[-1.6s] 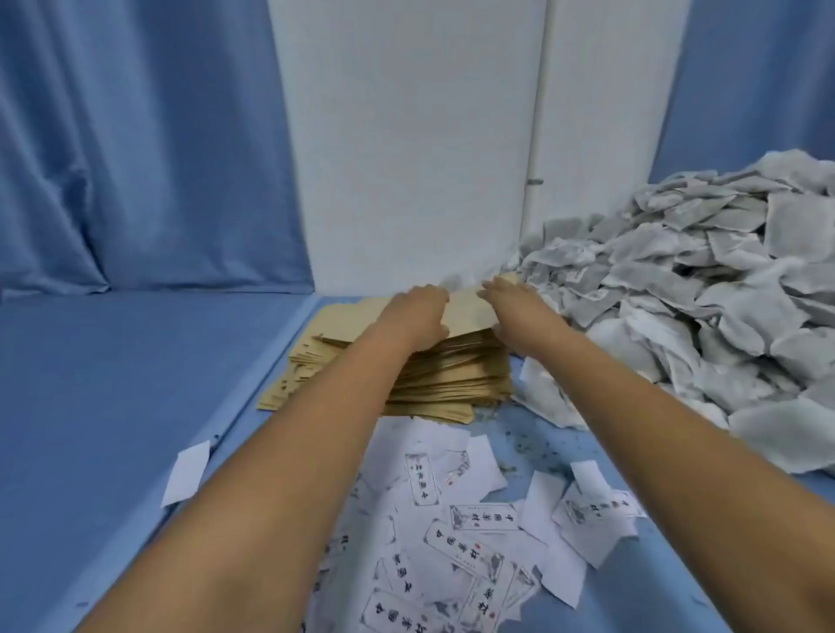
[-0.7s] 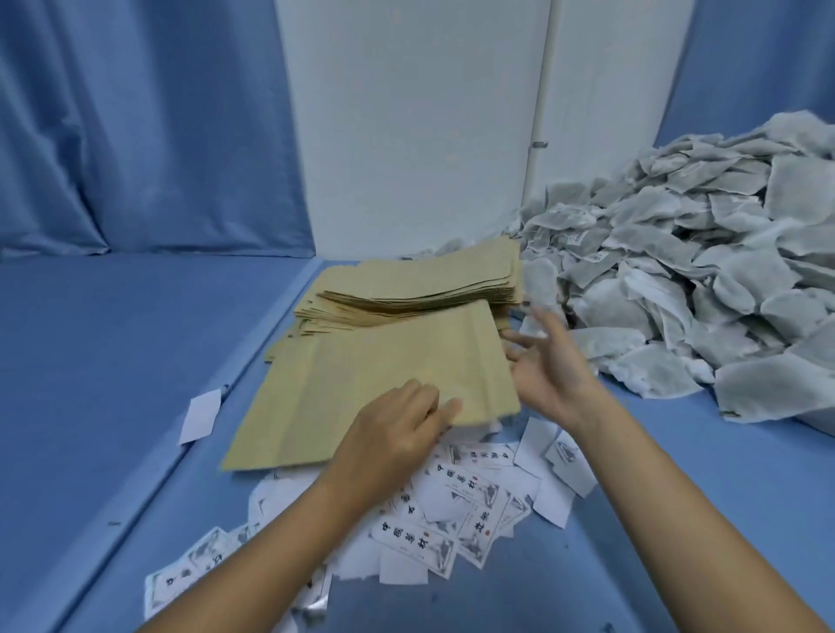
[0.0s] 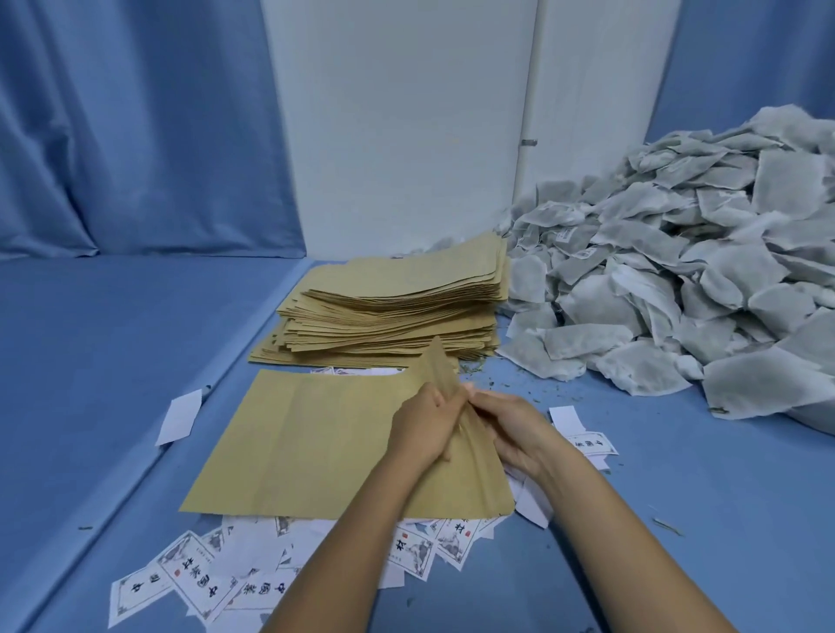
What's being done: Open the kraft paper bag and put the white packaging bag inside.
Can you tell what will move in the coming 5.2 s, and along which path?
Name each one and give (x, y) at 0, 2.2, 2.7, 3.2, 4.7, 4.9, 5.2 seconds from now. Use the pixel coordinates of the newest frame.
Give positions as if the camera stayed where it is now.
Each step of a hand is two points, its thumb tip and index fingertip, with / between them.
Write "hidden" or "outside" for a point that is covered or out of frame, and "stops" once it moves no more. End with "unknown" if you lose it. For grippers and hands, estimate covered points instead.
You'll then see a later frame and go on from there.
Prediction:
kraft paper bag: (350, 444) (337, 423) (400, 391) (493, 368) (368, 398) (373, 396) (381, 393)
bunch of white sachets: hidden hidden hidden (599, 333) (547, 327) (515, 351) (500, 351)
left hand: (470, 381)/(442, 411) (482, 349)/(487, 370) (496, 332)/(502, 342) (563, 314)/(574, 324) (473, 319)/(474, 338) (474, 310)/(472, 331) (464, 310)/(461, 331)
right hand: (463, 393)/(445, 398) (495, 400)/(463, 398) (504, 332)/(492, 335) (584, 338)/(615, 283) (535, 320)/(523, 304) (501, 353)/(484, 345) (481, 355)/(476, 364)

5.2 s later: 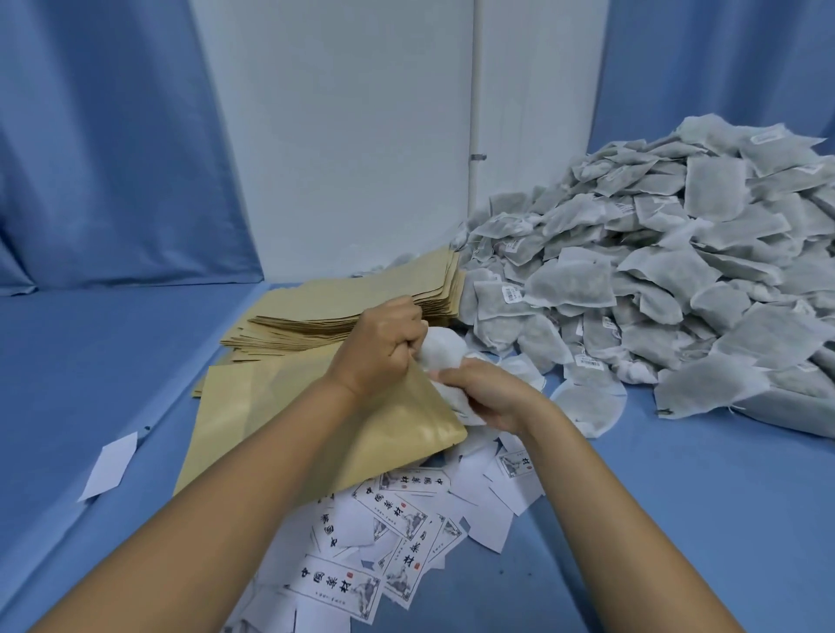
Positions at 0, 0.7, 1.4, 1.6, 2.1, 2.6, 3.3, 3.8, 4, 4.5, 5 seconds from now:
kraft paper bag: (317, 424) (258, 442) (286, 438) (269, 421) (269, 424) (266, 412) (237, 444) (265, 420) (266, 424) (260, 418) (272, 424)
bunch of white sachets: hidden (469, 399) (456, 392) (451, 384) (431, 355) hidden hidden hidden hidden hidden hidden
left hand: (401, 330)/(400, 352) (357, 346)/(362, 366) (383, 346)/(385, 367) (372, 349)/(374, 368) (362, 330)/(364, 352) (362, 335)/(367, 356) (324, 337)/(328, 362) (299, 313)/(315, 335) (308, 324)/(321, 345) (360, 327)/(357, 358) (348, 336)/(351, 357)
right hand: (428, 374)/(423, 384) (446, 428)/(452, 370) (435, 406)/(447, 347) (440, 393)/(457, 346) (432, 329)/(419, 340) (383, 405)/(367, 394) (377, 353)/(366, 359) (367, 442)/(368, 449) (398, 393)/(389, 405) (335, 365)/(323, 383) (379, 337)/(361, 362)

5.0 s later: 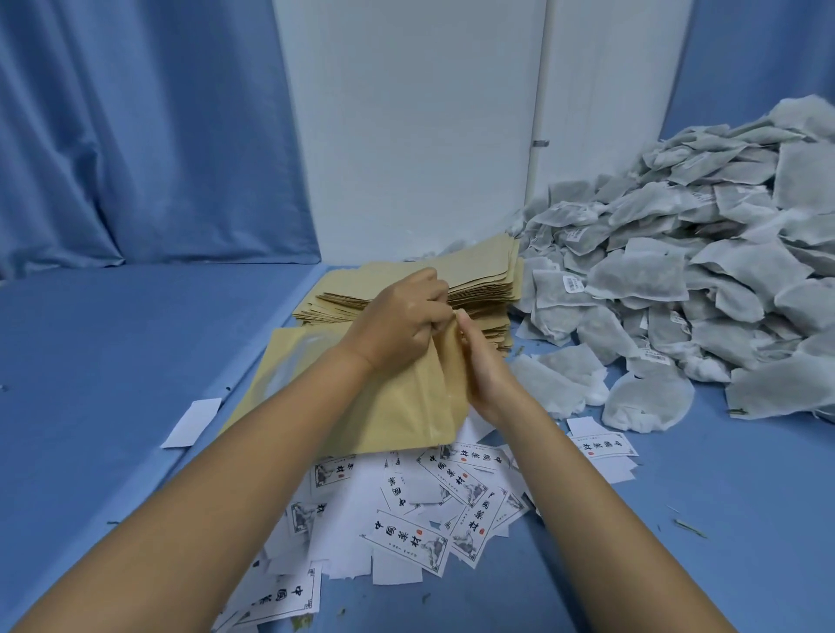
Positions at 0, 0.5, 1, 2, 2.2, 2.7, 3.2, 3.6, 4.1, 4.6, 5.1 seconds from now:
kraft paper bag: (350, 389) (345, 361) (439, 312) (411, 327) (411, 329) (413, 323) (418, 330) (419, 330) (415, 333) (422, 333) (424, 313)
left hand: (426, 311)/(427, 332) (448, 310)/(436, 291) (397, 352)/(410, 340) (399, 402)/(390, 379) (404, 401)/(393, 377) (408, 400)/(399, 379) (406, 391)/(404, 387) (411, 393)/(411, 394) (406, 397)/(405, 391) (406, 402)/(406, 398) (367, 369)/(369, 356)
right hand: (448, 316)/(428, 340) (429, 302)/(420, 299) (506, 319)/(502, 315) (469, 365)/(473, 367) (459, 370)/(462, 367) (449, 377)/(457, 385) (431, 383)/(431, 384) (416, 394)/(422, 406) (438, 375)/(439, 380) (475, 355)/(480, 352) (496, 351)/(485, 348)

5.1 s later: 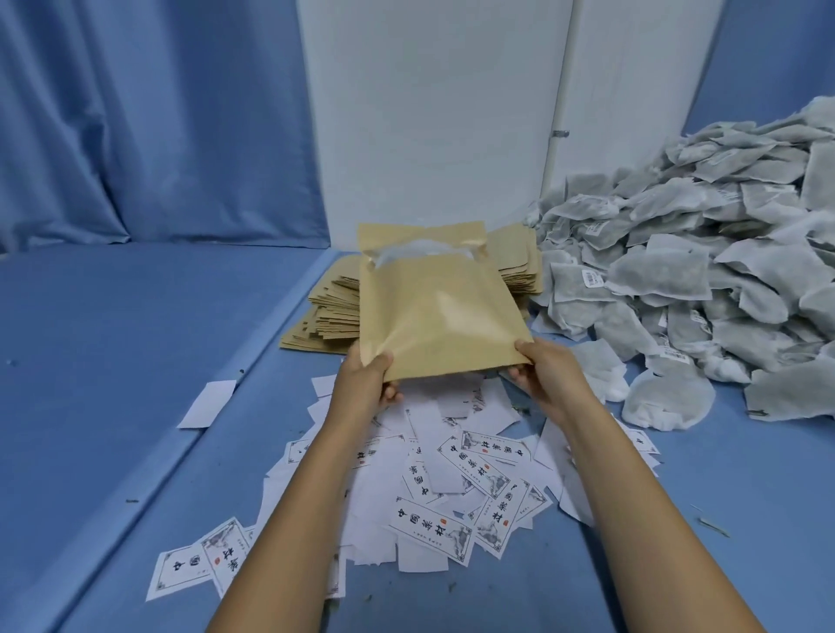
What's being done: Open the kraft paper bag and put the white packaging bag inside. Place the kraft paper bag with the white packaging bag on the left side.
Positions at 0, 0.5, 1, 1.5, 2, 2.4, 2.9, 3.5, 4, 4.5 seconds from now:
kraft paper bag: (437, 303) (292, 301) (152, 257) stops
kraft paper bag: (509, 245) (509, 245) (509, 245) (509, 245) (430, 259) (429, 389) (429, 432) (430, 428) (433, 428) (423, 431)
left hand: (388, 357)/(389, 343) (176, 362)/(190, 334) (131, 300)/(107, 294) (393, 296)/(395, 273) (435, 306)/(446, 287) (470, 456)/(493, 423) (540, 379)/(518, 402) (524, 383)/(523, 403) (524, 377)/(522, 399) (504, 391)/(500, 400)
right hand: (518, 343)/(508, 340) (347, 344)/(329, 324) (163, 311)/(159, 316) (403, 298)/(421, 263) (457, 311)/(454, 312) (518, 358)/(511, 354) (537, 371)/(507, 365) (526, 387)/(509, 373) (525, 396)/(506, 378) (517, 398)/(518, 417)

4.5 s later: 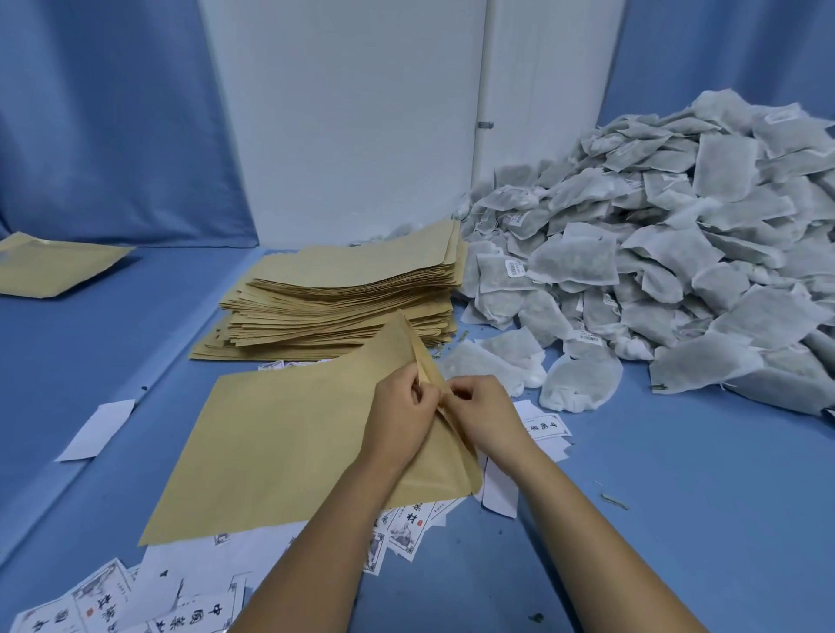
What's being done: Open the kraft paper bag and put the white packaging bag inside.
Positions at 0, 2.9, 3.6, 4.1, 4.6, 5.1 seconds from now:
kraft paper bag: (313, 444) (293, 390) (320, 389) (340, 376) (379, 345) (422, 355)
bunch of white sachets: (496, 362) (496, 362) (519, 312) (460, 363) hidden hidden
bunch of white sachets: hidden hidden hidden hidden (611, 363) (585, 361)
left hand: (422, 388)/(416, 398) (422, 308)/(402, 332) (459, 311)/(432, 340) (453, 281)/(433, 316) (536, 281)/(504, 308) (539, 266)/(509, 295)
right hand: (435, 394)/(436, 413) (396, 323)/(387, 321) (509, 319)/(510, 318) (441, 368)/(449, 376) (514, 253)/(541, 267) (556, 380)/(587, 357)

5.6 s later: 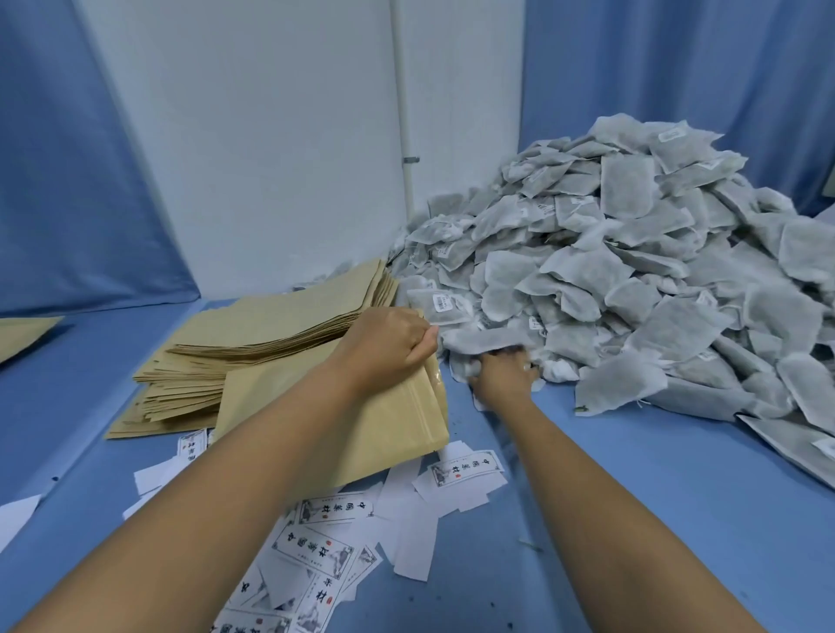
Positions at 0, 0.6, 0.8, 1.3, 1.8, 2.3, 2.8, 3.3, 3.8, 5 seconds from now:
kraft paper bag: (333, 418) (291, 432) (282, 430) (269, 392) (172, 450) (92, 477) (135, 481) (155, 475) (192, 455) (258, 369)
bunch of white sachets: (489, 346) (443, 336) (452, 324) hidden hidden hidden hidden hidden hidden hidden
left hand: (434, 323)/(408, 349) (385, 319)/(367, 345) (375, 313)/(359, 341) (394, 304)/(376, 343) (293, 314)/(266, 354) (200, 337)/(161, 376) (223, 347)/(189, 385) (234, 323)/(220, 362) (246, 326)/(229, 364) (276, 436)/(284, 422)
right hand: (476, 383)/(480, 354) (443, 326)/(433, 331) (458, 304)/(438, 305) (367, 317)/(358, 331) (280, 375)/(262, 385) (272, 482)/(289, 489) (317, 409)/(310, 416) (242, 378)/(236, 376) (315, 340)/(295, 350) (352, 363)/(344, 385)

